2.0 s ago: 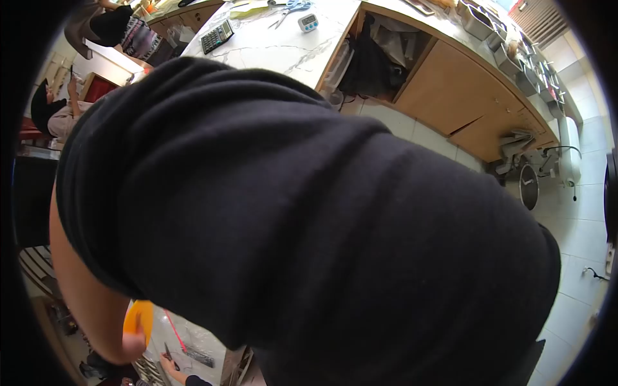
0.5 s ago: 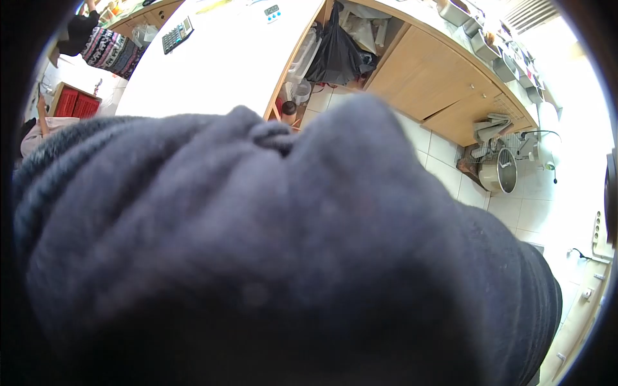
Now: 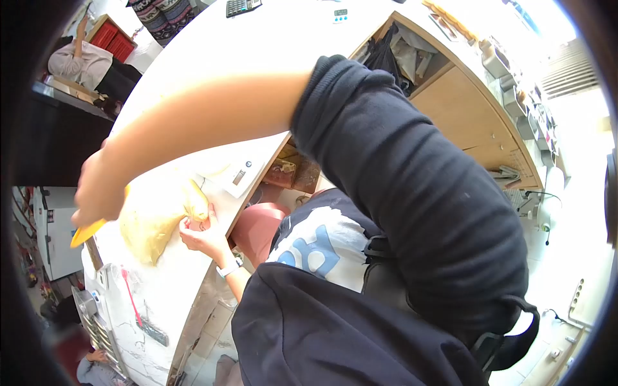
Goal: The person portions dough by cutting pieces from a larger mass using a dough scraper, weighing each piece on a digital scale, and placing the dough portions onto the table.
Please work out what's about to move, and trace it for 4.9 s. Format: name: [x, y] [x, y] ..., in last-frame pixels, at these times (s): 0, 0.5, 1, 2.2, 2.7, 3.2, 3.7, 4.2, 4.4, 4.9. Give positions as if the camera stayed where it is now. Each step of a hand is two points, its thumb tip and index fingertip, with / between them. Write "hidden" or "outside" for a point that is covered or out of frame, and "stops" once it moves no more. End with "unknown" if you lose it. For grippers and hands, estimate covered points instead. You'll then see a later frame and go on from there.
yellow plastic dough scraper: [95, 222] [156, 175] [171, 230] [183, 236] [190, 240] [215, 193] [183, 208] [208, 143] [240, 112] [295, 87]
long strip of dough: [196, 203] [195, 199] [190, 191] stops
small dough piece: hidden hidden hidden [204, 149] [204, 149] [210, 147] [214, 227] [190, 164] [207, 145] [207, 145]
left hand: [212, 205]/[187, 220] [209, 212]/[190, 218] [208, 220]/[197, 222] [204, 216]/[196, 216] [207, 214]/[197, 218] [211, 152]/[206, 141] [210, 224]/[205, 221] [168, 175]/[177, 162] [192, 156]/[195, 148] [189, 240]/[191, 234]
right hand: [107, 224]/[95, 220] [167, 176]/[151, 166] [193, 227]/[179, 221] [206, 238]/[195, 227] [212, 242]/[198, 233] [223, 209]/[218, 195] [193, 208]/[181, 197] [217, 157]/[217, 135] [244, 130]/[251, 106] [293, 95]/[307, 78]

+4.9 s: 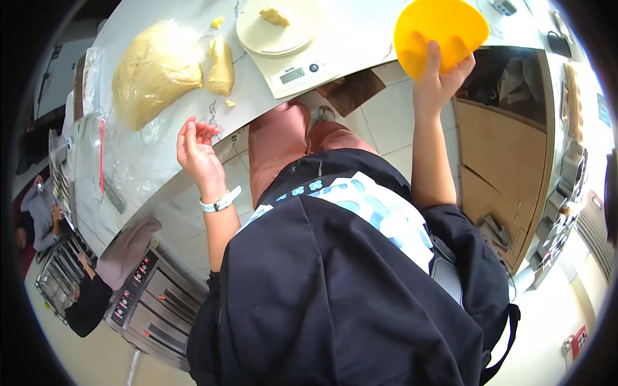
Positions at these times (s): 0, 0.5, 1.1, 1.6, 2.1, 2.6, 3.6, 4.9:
yellow plastic dough scraper: [439, 37] [452, 23] [472, 53] [500, 6] outside [183, 70] outside outside
long strip of dough: [220, 67] [220, 67] [220, 67] [220, 67] [220, 67] [214, 87] hidden [209, 62]
small dough piece: [274, 17] [274, 17] [274, 17] [283, 10] outside outside stops
small dough piece: hidden hidden hidden hidden hidden hidden [219, 40] [247, 32]
left hand: [189, 124]/[195, 116] [193, 81]/[200, 76] [238, 113]/[228, 100] [281, 12]/outside unknown
right hand: [433, 43]/[457, 40] [445, 28]/[474, 31] [457, 58]/[494, 65] [495, 7]/[522, 18] outside [199, 70]/[183, 51] outside unknown

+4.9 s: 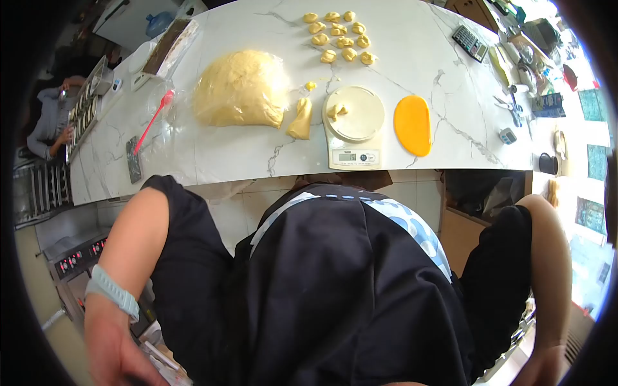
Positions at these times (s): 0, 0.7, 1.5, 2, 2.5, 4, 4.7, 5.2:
yellow plastic dough scraper: [412, 125] [412, 125] [412, 125] [412, 125] [410, 114] [472, 115] [492, 129] [477, 113]
left hand: outside [173, 118]/[166, 123] [209, 268]/[215, 268] [310, 106]/[280, 118] [309, 136]/[291, 140] [305, 97]/[313, 103] [343, 132]/[362, 101] [339, 131]/[354, 102]

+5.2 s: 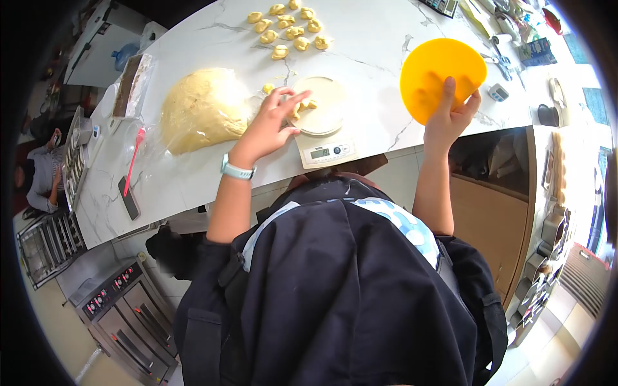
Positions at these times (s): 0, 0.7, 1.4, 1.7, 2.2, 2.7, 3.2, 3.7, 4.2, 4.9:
yellow plastic dough scraper: [441, 80] [492, 93] [268, 70] [217, 134] [236, 120] [330, 72] [380, 77] [378, 83] [396, 92] [194, 160]
long strip of dough: [265, 123] [265, 123] [265, 123] [241, 144] [227, 144] [227, 144] [260, 125] [262, 140] stops
small dough piece: [302, 106] outside outside stops
small dough piece: hidden hidden hidden [262, 143] [259, 170] [316, 111] [316, 111] [316, 111] [317, 112] [242, 175]
left hand: [299, 131]/[308, 97] outside [263, 138]/[245, 132] [267, 144]/[252, 137] [263, 175]/[259, 165] [284, 112]/[292, 99] [266, 128]/[265, 114] [267, 141]/[249, 115] [323, 115]/[323, 97] [243, 178]/[237, 169]
right hand: [452, 82]/[465, 80] [493, 112]/[498, 112] [305, 82]/[309, 59] [249, 128]/[229, 113] [264, 116]/[261, 86] [356, 63]/[378, 43] [395, 69]/[419, 55] [395, 73]/[419, 61] [409, 82]/[432, 72] [234, 168]/[221, 150]

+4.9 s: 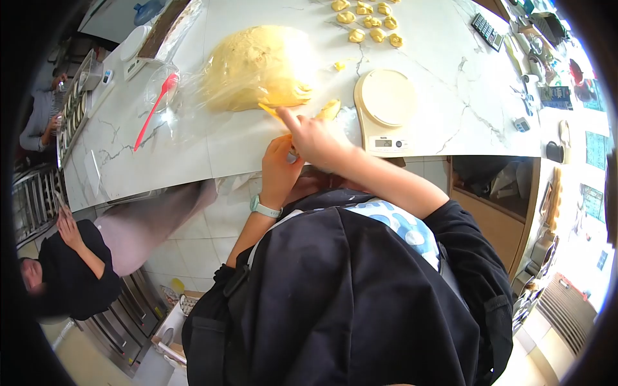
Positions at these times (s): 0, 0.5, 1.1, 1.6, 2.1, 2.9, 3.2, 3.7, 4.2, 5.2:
yellow plastic dough scraper: [274, 115] [449, 118] [493, 127] [497, 124] [504, 134] [363, 106] [283, 120] [421, 97] [431, 104] [481, 124]
small dough piece: [293, 150] [378, 98] [386, 99] [386, 99] [386, 99] [303, 149] [295, 155] [374, 92] [384, 92] [403, 94]
left hand: [301, 151]/[298, 141] [353, 83]/[369, 89] [314, 133]/[315, 122] [331, 133]/[324, 116] [341, 117]/[347, 99] [306, 154]/[304, 142] [302, 156]/[295, 147] [363, 94]/[366, 82] [311, 149]/[304, 139] [370, 91]/[371, 91]
right hand: [299, 138]/[288, 115] [444, 123]/[467, 122] [492, 130]/[508, 129] [498, 127]/[510, 125] [505, 135]/[517, 135] [369, 116]/[378, 88] [299, 137]/[291, 110] [422, 103]/[440, 88] [433, 108]/[446, 95] [480, 126]/[497, 123]

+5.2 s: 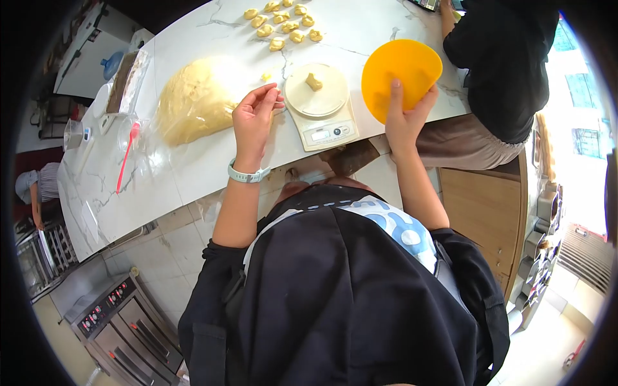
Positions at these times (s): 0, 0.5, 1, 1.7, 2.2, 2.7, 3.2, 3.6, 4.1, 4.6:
yellow plastic dough scraper: [400, 80] [429, 91] [455, 105] [265, 97] [255, 122] [364, 68] [383, 78] [405, 83] [261, 115] [275, 128]
long strip of dough: [261, 124] [261, 124] [261, 124] [261, 124] [261, 124] [261, 124] [261, 124] [259, 130] [257, 138] [257, 131]
small dough piece: [314, 82] [314, 82] outside [317, 6] stops
small dough piece: hidden hidden hidden hidden [263, 143] [309, 90] stops
left hand: [273, 91]/[277, 90] [282, 99]/[272, 95] outside [251, 141]/[229, 133] [259, 148]/[249, 140] [315, 101]/[289, 85] [257, 114]/[253, 103] [288, 98]/[292, 84] [259, 147]/[252, 139] [240, 145]/[238, 140]
right hand: [395, 81]/[422, 73] [428, 92]/[450, 89] [456, 106]/[472, 105] [273, 104]/[276, 79] [266, 133]/[263, 112] [364, 70]/[386, 56] [382, 80]/[403, 68] [403, 85]/[424, 75] [270, 124]/[268, 100] [285, 139]/[284, 120]

